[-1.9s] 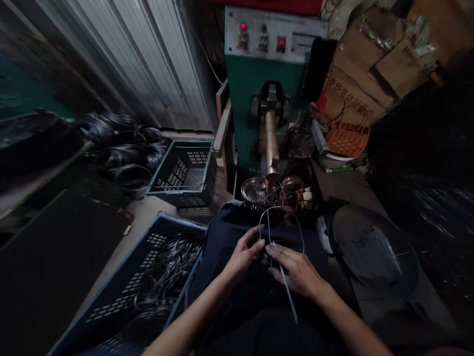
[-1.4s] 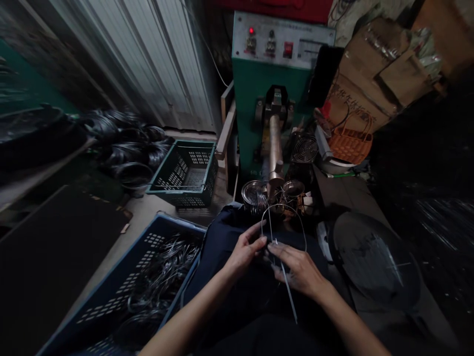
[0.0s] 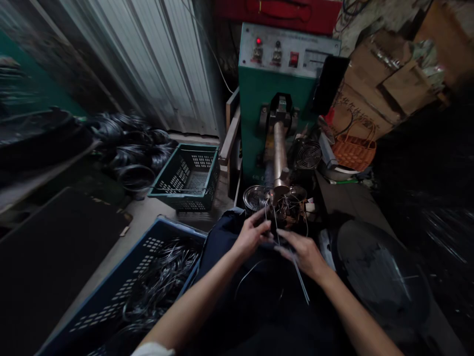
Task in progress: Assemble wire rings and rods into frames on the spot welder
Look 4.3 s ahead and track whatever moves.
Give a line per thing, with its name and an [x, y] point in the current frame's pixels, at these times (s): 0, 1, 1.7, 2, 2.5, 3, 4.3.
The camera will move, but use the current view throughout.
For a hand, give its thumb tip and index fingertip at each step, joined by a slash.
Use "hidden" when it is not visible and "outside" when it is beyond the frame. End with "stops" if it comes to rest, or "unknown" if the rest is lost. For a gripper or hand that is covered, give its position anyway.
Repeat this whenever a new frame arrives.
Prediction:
wire ring: [286, 218] [274, 203] [262, 254] [260, 252] [263, 246] [264, 241] [258, 189]
few straight metal rods: [299, 275] [299, 258] [302, 257] [301, 305] [303, 297] [304, 286] hidden
left hand: [273, 223]/[269, 208] [267, 199]/[265, 196] [258, 242]/[253, 248] [255, 242]/[250, 248] [259, 234]/[254, 241] [261, 230]/[256, 236] [257, 183]/[252, 187]
right hand: [281, 250]/[275, 235] [278, 229]/[275, 228] [293, 272]/[298, 274] [281, 287]/[274, 265] [280, 275]/[272, 257] [281, 269]/[274, 252] [276, 189]/[279, 194]

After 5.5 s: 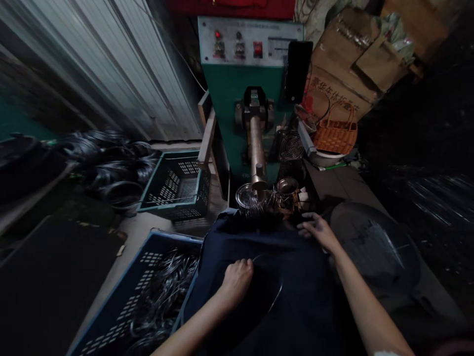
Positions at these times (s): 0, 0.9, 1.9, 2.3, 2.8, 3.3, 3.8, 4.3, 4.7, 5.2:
wire ring: [261, 284] [265, 251] [277, 233] [277, 226] [274, 225] [267, 203] [260, 183] [257, 203] [257, 240] [262, 247]
few straight metal rods: hidden [258, 253] [268, 234] [267, 228] [265, 226] [261, 210] hidden hidden hidden hidden
left hand: [242, 276]/[250, 271] [253, 251]/[250, 239] [265, 240]/[260, 225] [264, 237]/[259, 221] [262, 233]/[257, 219] [257, 210]/[253, 200] [253, 187]/[248, 182] unknown
right hand: [304, 222]/[303, 216] [262, 290]/[251, 264] [272, 267]/[262, 246] [275, 263]/[262, 245] [275, 261]/[261, 241] [268, 233]/[267, 220] [268, 205]/[268, 203] [268, 234]/[268, 231] [352, 243]/[353, 242] [361, 262]/[364, 259]

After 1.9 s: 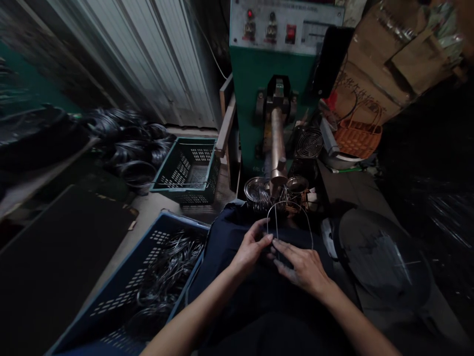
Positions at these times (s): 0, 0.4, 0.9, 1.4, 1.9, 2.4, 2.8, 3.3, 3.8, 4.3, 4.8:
wire ring: [289, 230] [289, 223] [286, 221] [281, 198] [275, 177] [271, 197] [268, 234] [272, 241] [272, 244] [280, 247] [283, 245]
few straight metal rods: [277, 229] [277, 224] [276, 221] [272, 204] hidden hidden hidden hidden hidden hidden hidden
bunch of straight metal rods: hidden hidden hidden hidden hidden hidden [398, 252] [398, 252] [398, 252] [398, 252] [405, 260]
left hand: [275, 235]/[270, 220] [274, 232]/[269, 216] [273, 228]/[268, 214] [270, 204]/[265, 193] [266, 181]/[262, 175] unknown
right hand: [278, 262]/[270, 241] [281, 259]/[271, 239] [282, 257]/[270, 236] [278, 229]/[278, 215] [280, 201]/[280, 199] [277, 229]/[278, 226] [360, 250]/[361, 250] [365, 271]/[368, 268] [368, 267]/[371, 268] [378, 263]/[381, 260] [368, 253]/[368, 252]

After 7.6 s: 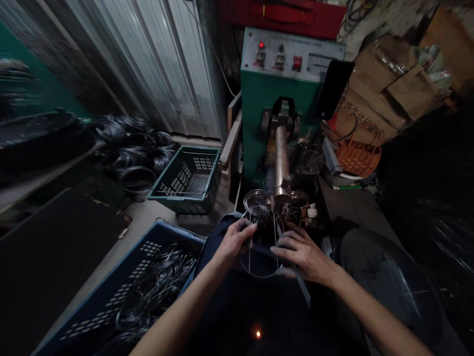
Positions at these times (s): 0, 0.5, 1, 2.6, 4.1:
wire ring: [261, 243] [259, 197] [258, 194] hidden hidden
bunch of straight metal rods: [299, 279] [292, 227] [294, 218] [237, 298] [222, 304]
left hand: [258, 223]/[251, 230] [258, 186]/[251, 191] [257, 183]/[251, 189] [141, 340]/[136, 344] [162, 299]/[159, 299]
right hand: [281, 272]/[271, 250] [281, 212]/[278, 205] [282, 206]/[279, 205] [254, 305]/[258, 303] [245, 311]/[250, 318]

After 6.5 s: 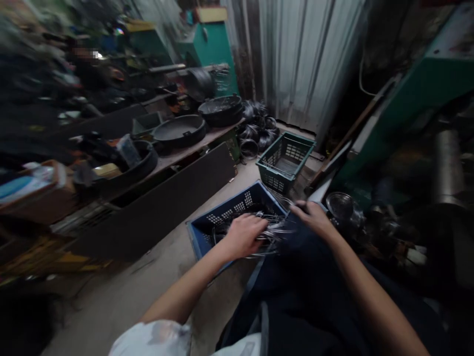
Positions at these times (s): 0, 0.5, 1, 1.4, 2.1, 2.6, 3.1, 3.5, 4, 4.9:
wire ring: hidden hidden hidden hidden hidden hidden hidden [366, 273] [390, 261] [408, 256]
bunch of straight metal rods: [298, 207] [399, 286] outside outside [341, 346] [387, 352] [392, 331] [423, 311] [384, 314] [399, 309]
bundle of wire rings: [256, 235] [301, 274] [343, 291] [337, 286] [347, 281] [358, 290] [355, 279] stops
small bunch of wire rings: hidden hidden outside [471, 332] [346, 296] hidden hidden hidden hidden hidden
left hand: [262, 237]/[266, 232] [295, 262]/[302, 255] [338, 264]/[346, 254] [329, 258]/[344, 243] [327, 262]/[321, 254] [327, 286]/[327, 278] [316, 278]/[327, 281] [353, 265]/[350, 246] [371, 255]/[362, 234] [386, 250]/[375, 229]

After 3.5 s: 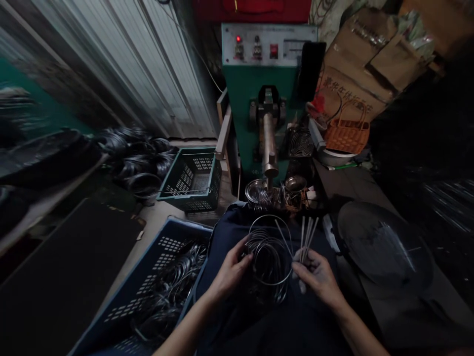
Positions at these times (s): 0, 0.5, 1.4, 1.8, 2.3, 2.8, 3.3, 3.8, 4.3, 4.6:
wire ring: [270, 250] [280, 226] [284, 215] [285, 217] [282, 209] [273, 179] [272, 182] [263, 232] [260, 236] [260, 229]
bunch of straight metal rods: [304, 247] [288, 273] [290, 263] [292, 262] [295, 257] [290, 210] [290, 229] [295, 229] [296, 275] [299, 266]
left hand: [256, 254]/[255, 234] [265, 234]/[261, 217] [269, 223]/[264, 207] [271, 224]/[265, 207] [269, 214]/[267, 206] [262, 180]/[260, 177] [262, 185]/[260, 182] [257, 222]/[254, 226] [254, 226]/[251, 231] [254, 219]/[250, 225]
right hand: [295, 264]/[296, 262] [275, 260]/[265, 242] [280, 246]/[268, 232] [280, 246]/[269, 233] [279, 238]/[271, 227] [276, 197]/[276, 197] [274, 208]/[272, 210] [287, 244]/[294, 239] [280, 262]/[268, 242] [279, 255]/[269, 236]

